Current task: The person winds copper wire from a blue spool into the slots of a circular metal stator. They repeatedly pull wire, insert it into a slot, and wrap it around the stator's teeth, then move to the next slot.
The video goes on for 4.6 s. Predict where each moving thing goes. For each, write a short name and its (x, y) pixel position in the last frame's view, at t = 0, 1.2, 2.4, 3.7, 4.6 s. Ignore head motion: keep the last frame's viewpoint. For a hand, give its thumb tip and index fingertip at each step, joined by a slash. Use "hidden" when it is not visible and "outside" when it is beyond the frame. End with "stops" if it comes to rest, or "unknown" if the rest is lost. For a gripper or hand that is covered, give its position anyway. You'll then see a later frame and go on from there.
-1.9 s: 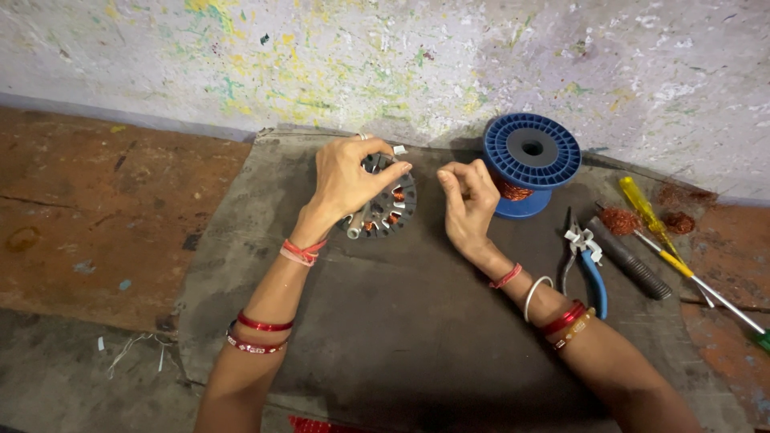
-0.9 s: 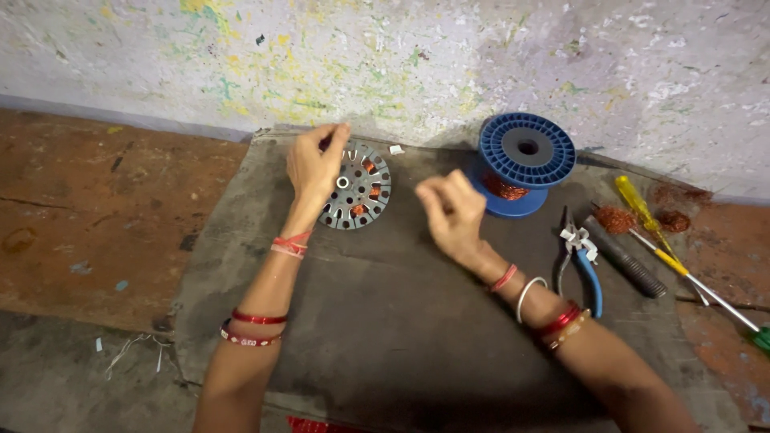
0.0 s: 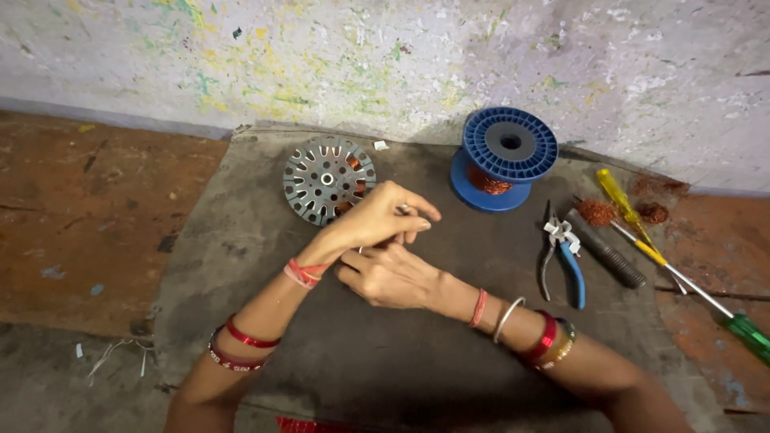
blue spool of copper wire: (504, 156) (501, 154) (503, 158) (489, 155) (482, 152)
thin copper wire strand: hidden (436, 236) (437, 237) (430, 199) hidden
left hand: (425, 225)/(435, 217) (416, 250)/(421, 254) (423, 245)/(429, 249) (418, 203)/(422, 198) (395, 176)/(415, 157)
right hand: (359, 280)/(353, 272) (475, 165)/(495, 110) (451, 150)/(496, 134) (455, 155)/(484, 108) (472, 179)/(465, 119)

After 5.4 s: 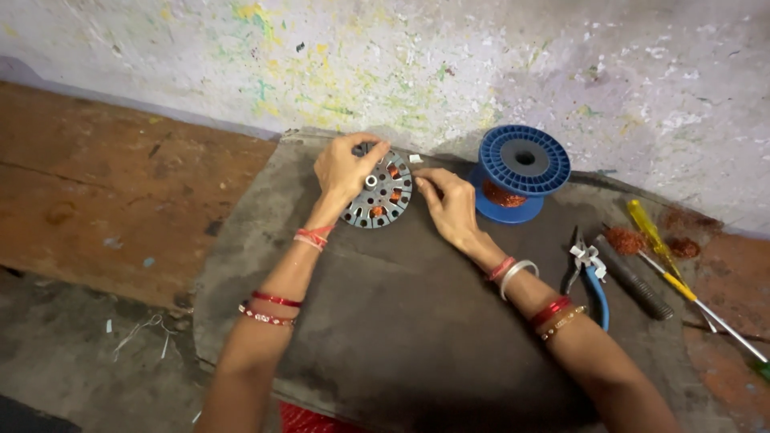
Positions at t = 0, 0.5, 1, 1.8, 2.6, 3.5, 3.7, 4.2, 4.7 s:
round slotted metal stator: (371, 185) (377, 188) (378, 191) (385, 191) (370, 185) (379, 191) (382, 193) (381, 193) (363, 182)
thin copper wire strand: (414, 174) (421, 170) (425, 171) (434, 165) hidden (434, 170) (441, 164) (452, 163) (454, 167)
left hand: (387, 146)/(375, 142) (395, 162)/(391, 147) (403, 170)/(393, 150) (412, 177)/(407, 152) (393, 163)/(380, 147) (403, 170)/(395, 149) (404, 171)/(400, 153) (407, 170)/(401, 157) (374, 145)/(366, 141)
right hand: (420, 180)/(419, 171) (426, 172)/(431, 171) (432, 169)/(436, 170) (439, 165)/(443, 169) (442, 192)/(439, 154) (438, 174)/(439, 175) (445, 169)/(445, 170) (458, 163)/(457, 170) (457, 170)/(456, 176)

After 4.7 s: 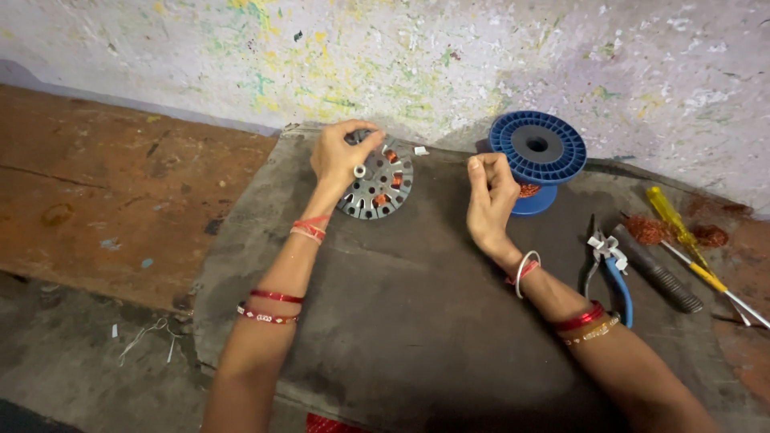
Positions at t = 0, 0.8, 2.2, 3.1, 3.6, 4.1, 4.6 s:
round slotted metal stator: (372, 177) (373, 174) (373, 174) (383, 173) (382, 172) (383, 182) (392, 179)
blue spool of copper wire: (534, 160) (534, 160) (518, 160) (515, 159) (514, 158) (517, 161) (537, 159)
left hand: (383, 137)/(375, 132) (478, 202)/(484, 196) (453, 209)/(475, 193) (395, 119)/(363, 89) (417, 153)/(385, 120) (394, 169)/(405, 144) (405, 164)/(402, 134)
right hand: (473, 160)/(472, 168) (444, 285)/(464, 273) (549, 179)/(528, 128) (496, 182)/(518, 122) (480, 160)/(519, 125) (540, 177)/(527, 125) (440, 167)/(424, 134)

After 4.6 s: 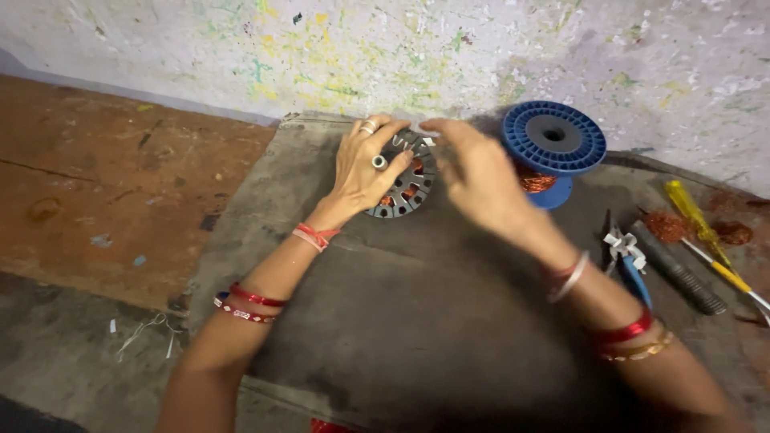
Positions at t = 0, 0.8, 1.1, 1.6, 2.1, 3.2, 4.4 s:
thin copper wire strand: hidden (446, 164) (453, 157) (453, 161) hidden (430, 180) hidden
left hand: (407, 157)/(404, 126) (399, 165)/(408, 127) (397, 171)/(415, 130) (389, 167)/(403, 130) (394, 160)/(405, 131) (393, 156)/(403, 132) (409, 163)/(413, 136)
right hand: (444, 160)/(427, 126) (451, 169)/(451, 167) (459, 162)/(455, 165) (460, 162)/(460, 168) (446, 193)/(434, 150) (436, 184)/(436, 179) (445, 179)/(452, 136)

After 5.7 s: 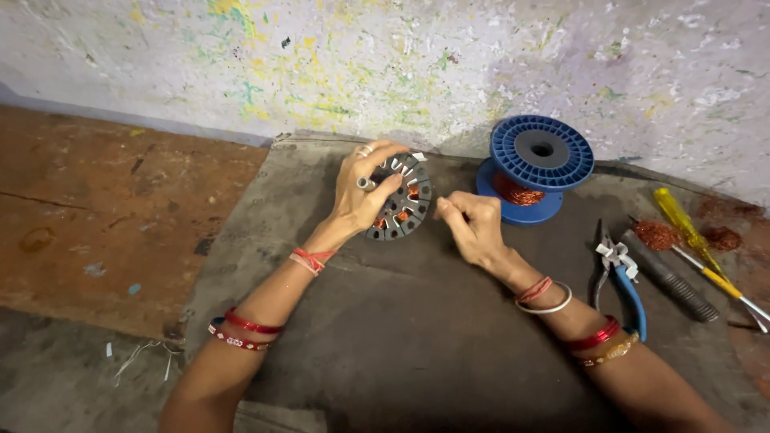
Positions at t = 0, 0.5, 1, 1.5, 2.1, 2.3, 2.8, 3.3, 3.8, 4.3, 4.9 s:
round slotted metal stator: (391, 196) (392, 197) (393, 200) (393, 200) (391, 197) (390, 196) (391, 198) (394, 199) (393, 197) (390, 195) (370, 189)
thin copper wire strand: (436, 201) (433, 195) (431, 188) (429, 182) hidden hidden hidden hidden hidden hidden hidden
left hand: (399, 181)/(403, 152) (402, 181)/(406, 154) (403, 181)/(407, 156) (406, 183)/(407, 156) (399, 176)/(401, 152) (398, 175)/(400, 151) (404, 181)/(404, 154) (405, 183)/(407, 156) (404, 180)/(406, 155) (397, 174)/(398, 151) (378, 170)/(373, 134)
right hand: (442, 201)/(440, 213) (451, 193)/(464, 198) (451, 197)/(445, 187) (439, 190)/(437, 179) (439, 211)/(460, 215) (433, 203)/(458, 215) (443, 190)/(434, 193) (442, 191)/(443, 180) (453, 186)/(465, 200) (462, 194)/(465, 201) (457, 187)/(457, 182)

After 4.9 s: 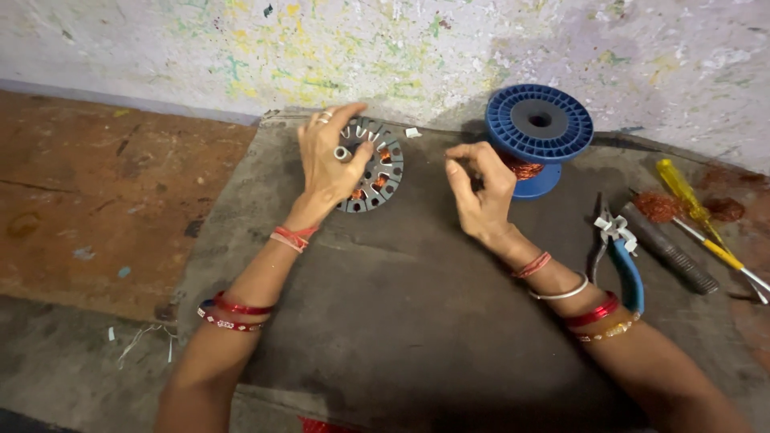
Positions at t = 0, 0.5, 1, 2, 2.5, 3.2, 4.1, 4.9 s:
blue spool of copper wire: (534, 137) (534, 137) (534, 137) (534, 137) (528, 141) (532, 137) (535, 151) (514, 143)
left hand: (369, 145)/(363, 106) (450, 225)/(453, 161) (454, 207)/(458, 203) (465, 236)/(466, 235) (470, 243)/(443, 242) (464, 251)/(437, 249) (457, 226)/(430, 229) (453, 227)/(430, 230)
right hand: (452, 161)/(452, 156) (417, 202)/(418, 190) (499, 175)/(481, 168) (442, 213)/(441, 205) (487, 144)/(518, 101) (483, 140)/(528, 132) (480, 145)/(525, 116) (482, 158)/(505, 107)

